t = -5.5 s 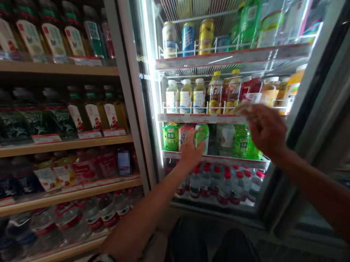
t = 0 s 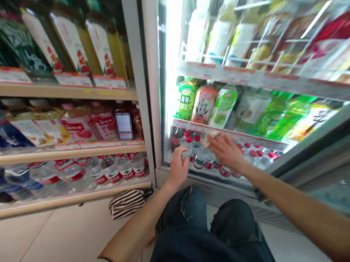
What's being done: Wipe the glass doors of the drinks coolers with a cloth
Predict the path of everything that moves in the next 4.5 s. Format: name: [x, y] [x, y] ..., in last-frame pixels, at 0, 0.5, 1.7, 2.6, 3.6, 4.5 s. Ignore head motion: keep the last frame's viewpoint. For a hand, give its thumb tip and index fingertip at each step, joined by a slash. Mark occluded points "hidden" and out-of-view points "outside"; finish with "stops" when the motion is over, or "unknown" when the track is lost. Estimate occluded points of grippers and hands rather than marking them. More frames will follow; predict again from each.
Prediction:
crumpled beige cloth: hidden [246, 108] [244, 100] hidden [234, 116] [222, 91]
left hand: [185, 157]/[187, 152] [251, 124]/[256, 103] [239, 111]/[247, 96] unknown

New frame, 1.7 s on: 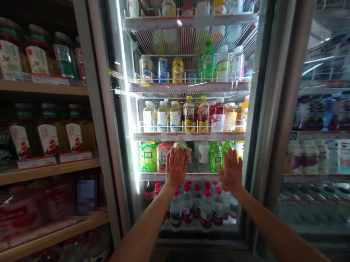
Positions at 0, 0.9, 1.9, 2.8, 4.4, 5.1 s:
crumpled beige cloth: [183, 154] hidden [180, 167] [166, 151] [190, 163] [238, 158]
right hand: [219, 164]/[224, 151] [219, 165]/[226, 152] [219, 165]/[225, 152] [219, 167]/[225, 153] [191, 171]/[185, 161] [236, 159]/[239, 151]

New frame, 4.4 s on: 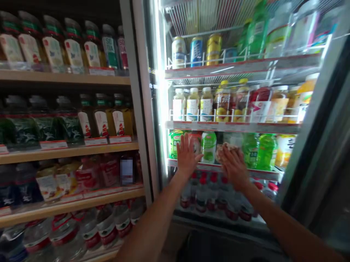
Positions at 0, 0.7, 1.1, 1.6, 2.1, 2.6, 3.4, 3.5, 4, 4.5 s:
crumpled beige cloth: [224, 153] [288, 153] [256, 148] [224, 158] [223, 166] [224, 168] [285, 166] [276, 183] [238, 175] [205, 166]
left hand: [201, 154]/[191, 137] [203, 157]/[193, 141] [204, 157]/[193, 141] [204, 159]/[194, 143] [201, 163]/[195, 148] [200, 165]/[195, 150] [203, 167]/[196, 151] [203, 167]/[196, 152] [200, 171]/[198, 156] [176, 174]/[175, 160]
right hand: [224, 161]/[219, 150] [286, 153]/[291, 144] [248, 159]/[252, 146] [230, 165]/[223, 154] [225, 172]/[213, 165] [227, 173]/[215, 168] [287, 178]/[287, 164] [282, 190]/[277, 178] [242, 179]/[231, 172] [208, 172]/[199, 167]

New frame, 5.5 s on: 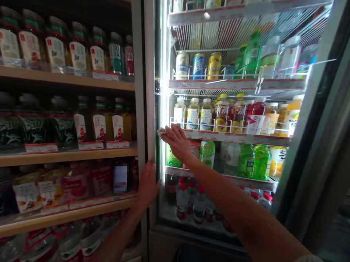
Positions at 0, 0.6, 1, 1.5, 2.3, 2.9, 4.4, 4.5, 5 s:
crumpled beige cloth: [167, 132] [173, 154] [208, 147] [223, 157] [258, 174] [282, 173] [233, 150] [235, 149] [211, 147]
left hand: [158, 178]/[154, 163] [165, 159]/[159, 145] [182, 155]/[180, 139] [203, 153]/[198, 137] [205, 159]/[198, 142] [207, 176]/[201, 161] [242, 160]/[239, 147] [242, 161]/[246, 151] [209, 157]/[218, 148]
right hand: [169, 146]/[162, 140] [176, 154]/[169, 153] [208, 155]/[199, 153] [229, 161]/[220, 158] [263, 178]/[255, 173] [281, 183]/[278, 169] [260, 154]/[251, 143] [271, 151]/[268, 137] [257, 153]/[261, 140]

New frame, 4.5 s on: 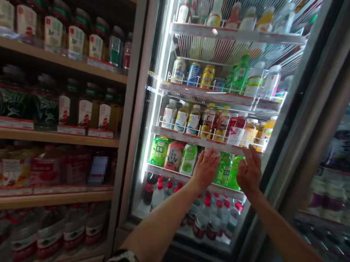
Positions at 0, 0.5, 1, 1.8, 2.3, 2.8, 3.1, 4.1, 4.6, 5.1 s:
crumpled beige cloth: [212, 156] [189, 151] [170, 134] [196, 165] [189, 166] [186, 163] [162, 141] [197, 158] [200, 164] [184, 163]
left hand: [217, 168]/[221, 159] [186, 160]/[195, 152] [170, 144]/[175, 135] [190, 171]/[202, 166] [183, 171]/[192, 168] [181, 167]/[192, 165] [169, 150]/[171, 140] [192, 163]/[202, 161] [190, 165]/[201, 163] [178, 165]/[188, 161]
right hand: [240, 161]/[241, 148] [231, 163]/[235, 150] stops

